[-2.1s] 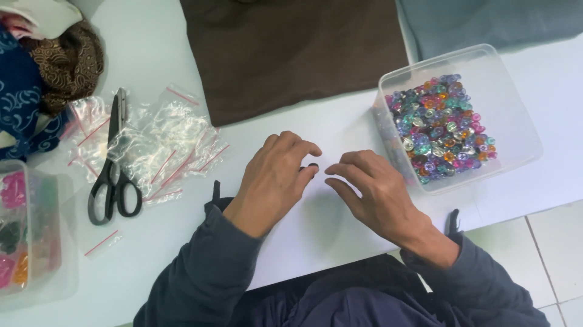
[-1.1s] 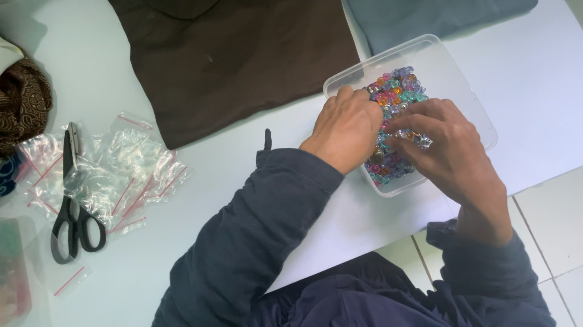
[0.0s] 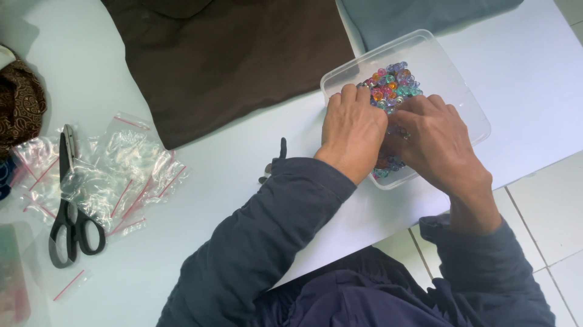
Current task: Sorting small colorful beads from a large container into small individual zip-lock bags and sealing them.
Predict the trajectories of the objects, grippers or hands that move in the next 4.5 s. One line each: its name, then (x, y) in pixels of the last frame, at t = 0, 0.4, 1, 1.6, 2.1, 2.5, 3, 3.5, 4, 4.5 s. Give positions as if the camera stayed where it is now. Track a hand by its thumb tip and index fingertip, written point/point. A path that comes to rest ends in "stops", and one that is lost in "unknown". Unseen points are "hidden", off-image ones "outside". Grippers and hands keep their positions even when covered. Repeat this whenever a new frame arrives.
dark brown button: hidden hidden (295, 163) (276, 176) hidden hidden hidden hidden hidden hidden
left hand: (368, 139)/(370, 131) (370, 139)/(375, 134) (290, 168)/(288, 165) (264, 187)/(267, 161) (348, 147)/(361, 137) (377, 135)/(385, 98) (370, 109)/(383, 114) (379, 115)/(381, 112) (377, 119)/(379, 116) (383, 119)/(385, 119)
right hand: (387, 139)/(389, 128) (391, 143)/(395, 149) (301, 164)/(303, 157) (284, 174)/(282, 169) (377, 153)/(375, 129) (403, 133)/(401, 116) (429, 119)/(424, 116) (411, 122)/(410, 117) (410, 123)/(410, 114) (415, 126)/(411, 120)

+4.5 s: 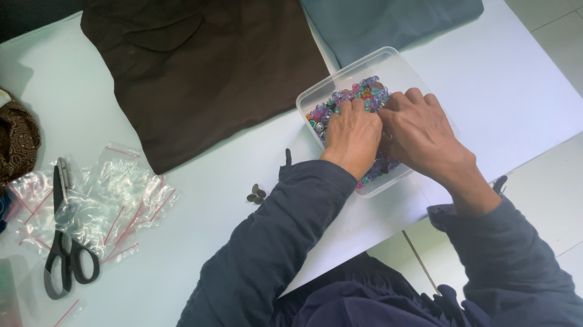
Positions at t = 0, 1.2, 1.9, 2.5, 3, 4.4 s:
left hand: (361, 134)/(362, 134) (246, 210)/(246, 185) (317, 169)/(332, 155) (366, 130)/(373, 129) (321, 164)/(323, 162) (273, 177)/(300, 163)
right hand: (392, 139)/(388, 133) (270, 191)/(263, 187) (355, 162)/(343, 163) (399, 129)/(391, 130) (337, 163)/(338, 155) (326, 240)/(317, 232)

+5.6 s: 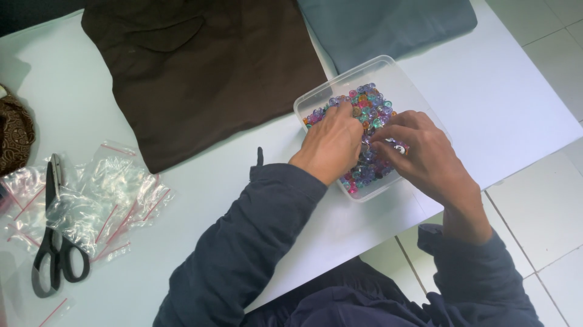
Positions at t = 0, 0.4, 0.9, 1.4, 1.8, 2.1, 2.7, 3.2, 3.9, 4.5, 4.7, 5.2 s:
left hand: (351, 141)/(347, 141) (347, 140)/(338, 131) (349, 168)/(354, 154) (331, 146)/(331, 153) (240, 207)/(248, 190) (243, 210)/(248, 184) (241, 215)/(245, 186) (341, 172)/(351, 164) (352, 114)/(360, 105) (350, 128)/(348, 130) (345, 138)/(353, 145) (353, 143)/(357, 148)
right hand: (374, 146)/(374, 139) (357, 136)/(360, 130) (374, 151)/(377, 162) (346, 160)/(347, 153) (278, 198)/(270, 193) (273, 193)/(270, 187) (277, 199)/(272, 191) (382, 178)/(377, 171) (393, 122)/(394, 112) (395, 136)/(401, 137) (392, 138)/(402, 153) (379, 142)/(374, 139)

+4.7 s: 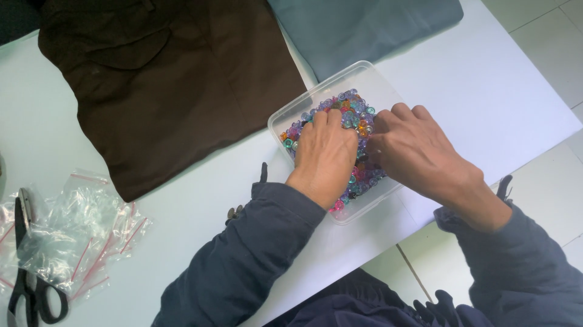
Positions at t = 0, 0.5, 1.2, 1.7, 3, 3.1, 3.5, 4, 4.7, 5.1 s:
left hand: (332, 150)/(341, 156) (340, 156)/(345, 162) (236, 235)/(230, 202) (248, 229)/(239, 202) (237, 252)/(221, 215) (256, 243)/(243, 204) (333, 151)/(342, 137) (321, 152)/(339, 152) (320, 139)/(319, 135) (323, 136)/(322, 133)
right hand: (382, 147)/(393, 163) (366, 155)/(361, 152) (258, 210)/(252, 208) (257, 205)/(255, 200) (266, 249)/(250, 242) (294, 246)/(276, 231) (356, 130)/(345, 115) (376, 144)/(356, 138) (350, 141)/(342, 141) (349, 142)/(343, 141)

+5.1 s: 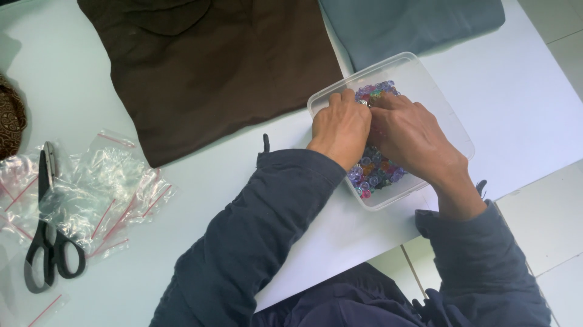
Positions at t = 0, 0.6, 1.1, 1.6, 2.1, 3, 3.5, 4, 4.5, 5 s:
left hand: (352, 126)/(351, 123) (310, 133)/(328, 136) (237, 192)/(247, 184) (239, 194)/(247, 180) (237, 202)/(240, 190) (240, 201)/(245, 185) (252, 206)/(263, 189) (372, 129)/(378, 128) (370, 114)/(371, 113) (369, 119)/(367, 114)
right hand: (378, 134)/(372, 132) (342, 138)/(340, 133) (270, 182)/(267, 176) (276, 185)/(270, 178) (269, 193)/(265, 178) (274, 186)/(268, 176) (283, 184)/(267, 177) (411, 115)/(400, 108) (396, 118)/(399, 121) (394, 116)/(393, 113)

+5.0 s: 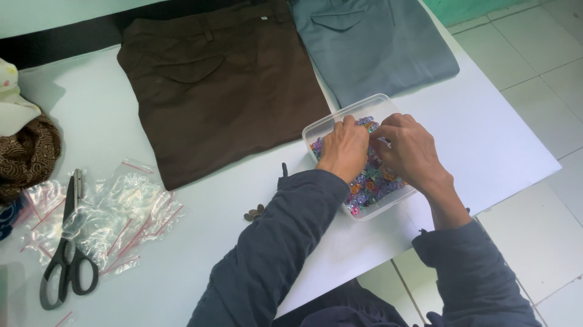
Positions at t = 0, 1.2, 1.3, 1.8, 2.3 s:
left hand: (356, 147)/(354, 143) (197, 231)/(201, 218) (152, 236)/(153, 222) (97, 266)/(102, 258) (97, 265)/(100, 257)
right hand: (377, 144)/(376, 141) (221, 215)/(219, 209) (191, 219)/(189, 214) (123, 241)/(125, 231) (128, 228)/(115, 207)

